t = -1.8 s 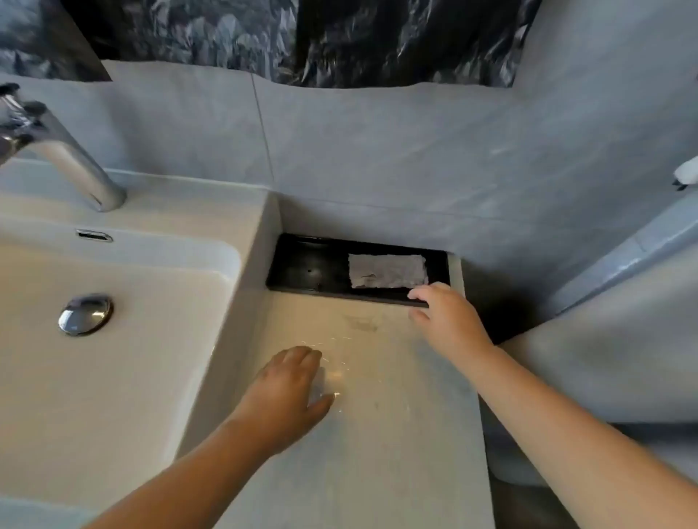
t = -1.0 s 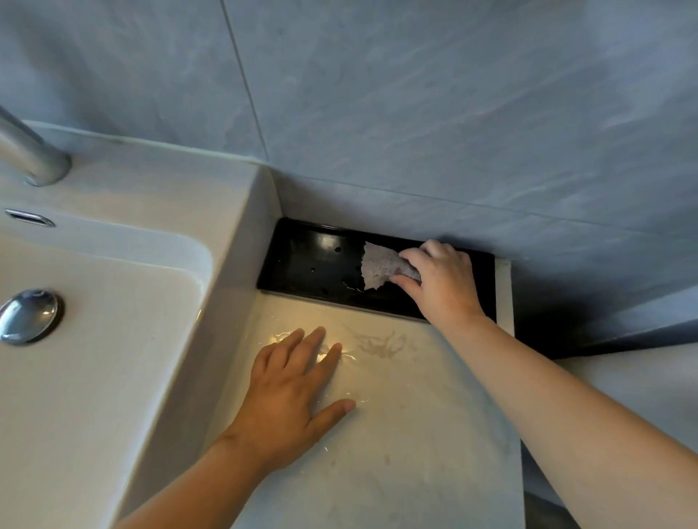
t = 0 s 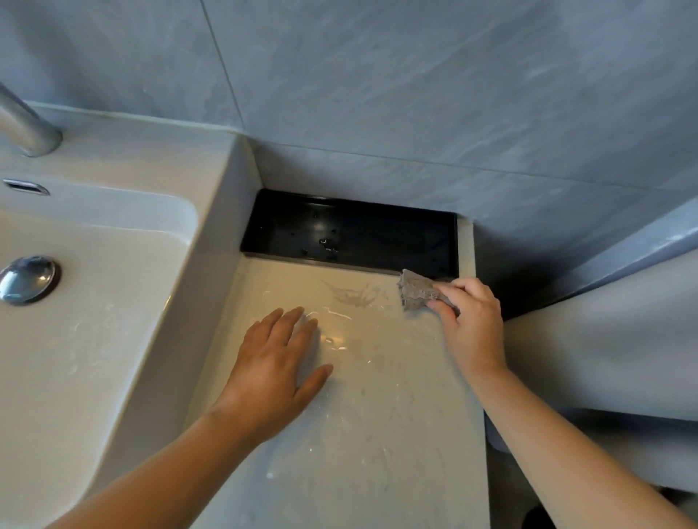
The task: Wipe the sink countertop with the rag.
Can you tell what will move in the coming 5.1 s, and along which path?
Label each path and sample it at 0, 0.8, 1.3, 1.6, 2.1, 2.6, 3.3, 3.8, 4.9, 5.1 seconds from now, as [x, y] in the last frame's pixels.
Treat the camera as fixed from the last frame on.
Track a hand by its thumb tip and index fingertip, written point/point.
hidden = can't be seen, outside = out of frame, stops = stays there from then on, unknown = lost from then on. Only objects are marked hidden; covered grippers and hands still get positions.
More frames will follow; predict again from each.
small gray rag: [421, 292] [405, 291] [370, 314] [347, 371] [350, 285] [312, 388] [293, 326] [292, 311] [250, 329] [260, 270]
left hand: [328, 365]/[316, 314] [296, 411]/[276, 367] [293, 413]/[277, 364] [293, 415]/[278, 361] [268, 440]/[242, 389] [255, 451]/[220, 403] [262, 449]/[223, 397] [262, 451]/[221, 397] [247, 497]/[221, 438] [247, 499]/[220, 441]
right hand: [432, 300]/[434, 286] [415, 297]/[417, 287] [382, 321]/[387, 310] [364, 378]/[368, 375] [363, 288]/[368, 275] [334, 389]/[335, 382] [314, 329]/[314, 315] [313, 316]/[315, 314] [276, 328]/[274, 325] [276, 268]/[276, 261]

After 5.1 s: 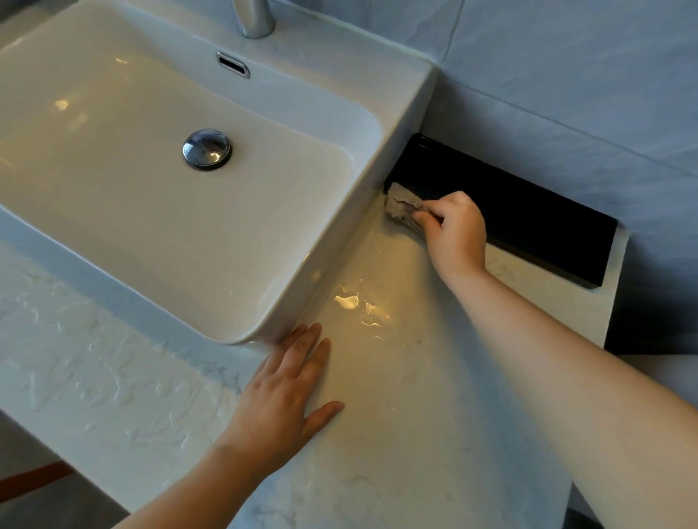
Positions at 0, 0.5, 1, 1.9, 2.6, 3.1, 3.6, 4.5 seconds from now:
small gray rag: [406, 207] [354, 274] [389, 206] [311, 335] [318, 320] [403, 282] [353, 382] [406, 400]
left hand: [341, 402]/[322, 346] [340, 402]/[320, 344] [284, 411]/[282, 377] [272, 424]/[282, 375] [260, 441]/[262, 373] [266, 447]/[263, 375] [267, 445]/[266, 373] [328, 469]/[330, 378]
right hand: [417, 211]/[417, 205] [371, 283]/[369, 265] [404, 214]/[404, 208] [320, 348]/[323, 344] [327, 336]/[327, 319] [411, 291]/[414, 278] [368, 398]/[368, 398] [420, 418]/[418, 417]

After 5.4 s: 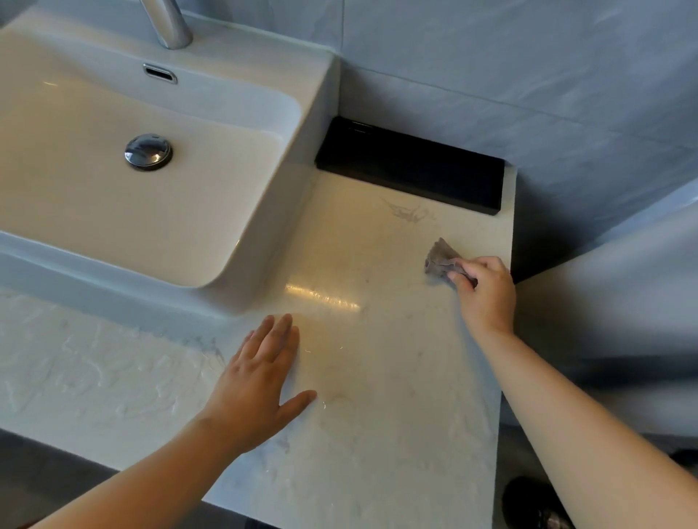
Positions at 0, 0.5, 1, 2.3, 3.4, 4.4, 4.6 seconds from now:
small gray rag: [444, 261] [441, 304] [454, 312] [424, 345] [357, 368] [319, 346] [332, 276]
left hand: [317, 389]/[293, 325] [337, 390]/[306, 325] [369, 414]/[336, 356] [360, 433]/[331, 362] [301, 435]/[280, 376] [228, 420]/[212, 366] [231, 424]/[212, 372]
right hand: [452, 271]/[454, 258] [452, 317]/[455, 323] [464, 326]/[466, 311] [435, 361]/[436, 339] [368, 381]/[368, 363] [334, 355]/[333, 342] [344, 284]/[347, 275]

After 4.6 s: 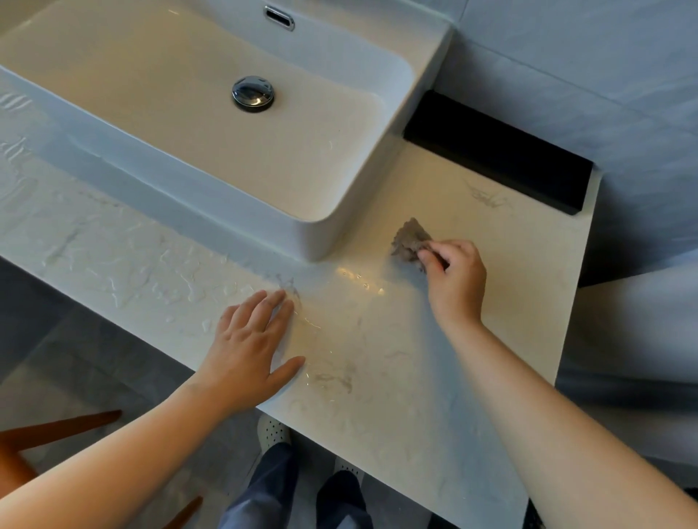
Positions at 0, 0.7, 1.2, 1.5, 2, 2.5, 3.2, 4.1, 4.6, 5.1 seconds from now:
small gray rag: [412, 242] [360, 238] [337, 257] [327, 286] [323, 316] [340, 324] [387, 362] [442, 444] [494, 443] [443, 494]
left hand: [306, 356]/[286, 309] [297, 357]/[286, 306] [297, 354]/[290, 300] [292, 352]/[285, 301] [288, 390]/[272, 340] [310, 413]/[286, 356] [309, 414]/[283, 359] [384, 457]/[373, 397] [384, 462]/[373, 397] [376, 467]/[376, 399]
right hand: [424, 252]/[426, 244] [373, 244]/[372, 238] [345, 268]/[345, 264] [340, 285]/[335, 279] [335, 313]/[330, 307] [351, 328]/[349, 319] [403, 366]/[401, 359] [459, 455]/[457, 443] [506, 460]/[509, 448] [456, 511]/[457, 498]

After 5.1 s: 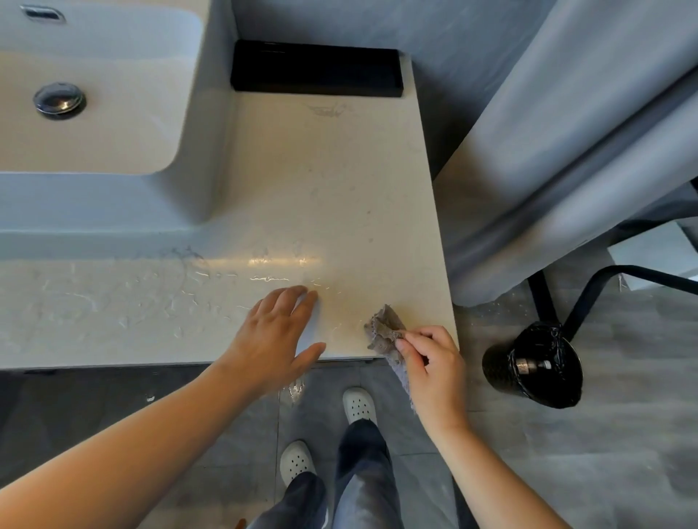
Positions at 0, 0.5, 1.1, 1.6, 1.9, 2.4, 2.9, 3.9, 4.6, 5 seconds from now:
small gray rag: [388, 336] [363, 301] [355, 251] [290, 307] [297, 298] [287, 254] [238, 354] [216, 296] [257, 223] [242, 213]
left hand: [324, 341]/[307, 301] [258, 357]/[245, 329] [241, 367]/[219, 331] [241, 365]/[220, 326] [240, 367]/[221, 325] [238, 365]/[221, 326] [186, 354]/[153, 323] [172, 367]/[156, 326] [181, 364]/[157, 329] [182, 365]/[158, 330]
right hand: [402, 341]/[399, 332] [372, 309]/[375, 301] [363, 252]/[367, 247] [302, 314]/[305, 307] [309, 297]/[308, 294] [296, 259]/[299, 252] [246, 352]/[244, 344] [226, 298]/[227, 289] [261, 215]/[265, 210] [249, 221]/[252, 211]

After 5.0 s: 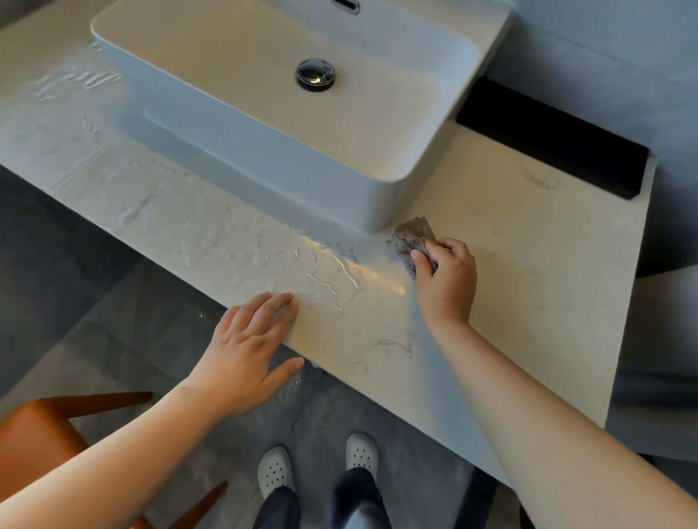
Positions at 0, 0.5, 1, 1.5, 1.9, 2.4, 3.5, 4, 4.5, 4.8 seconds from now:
small gray rag: [413, 242] [344, 292] [360, 246] [392, 244] [395, 248] [317, 288] [289, 292] [311, 232] [256, 280] [321, 229]
left hand: [300, 359]/[291, 309] [272, 324]/[260, 276] [248, 329]/[245, 278] [248, 330]/[245, 276] [250, 332]/[245, 277] [247, 334]/[246, 278] [210, 312]/[219, 274] [205, 282]/[192, 241] stops
right hand: [417, 253]/[422, 244] [354, 307]/[355, 290] [364, 258]/[370, 242] [406, 242]/[412, 236] [395, 260]/[412, 236] [323, 303]/[333, 285] [299, 308]/[302, 285] [311, 249]/[325, 232] [263, 291]/[265, 267] [328, 241]/[333, 221]

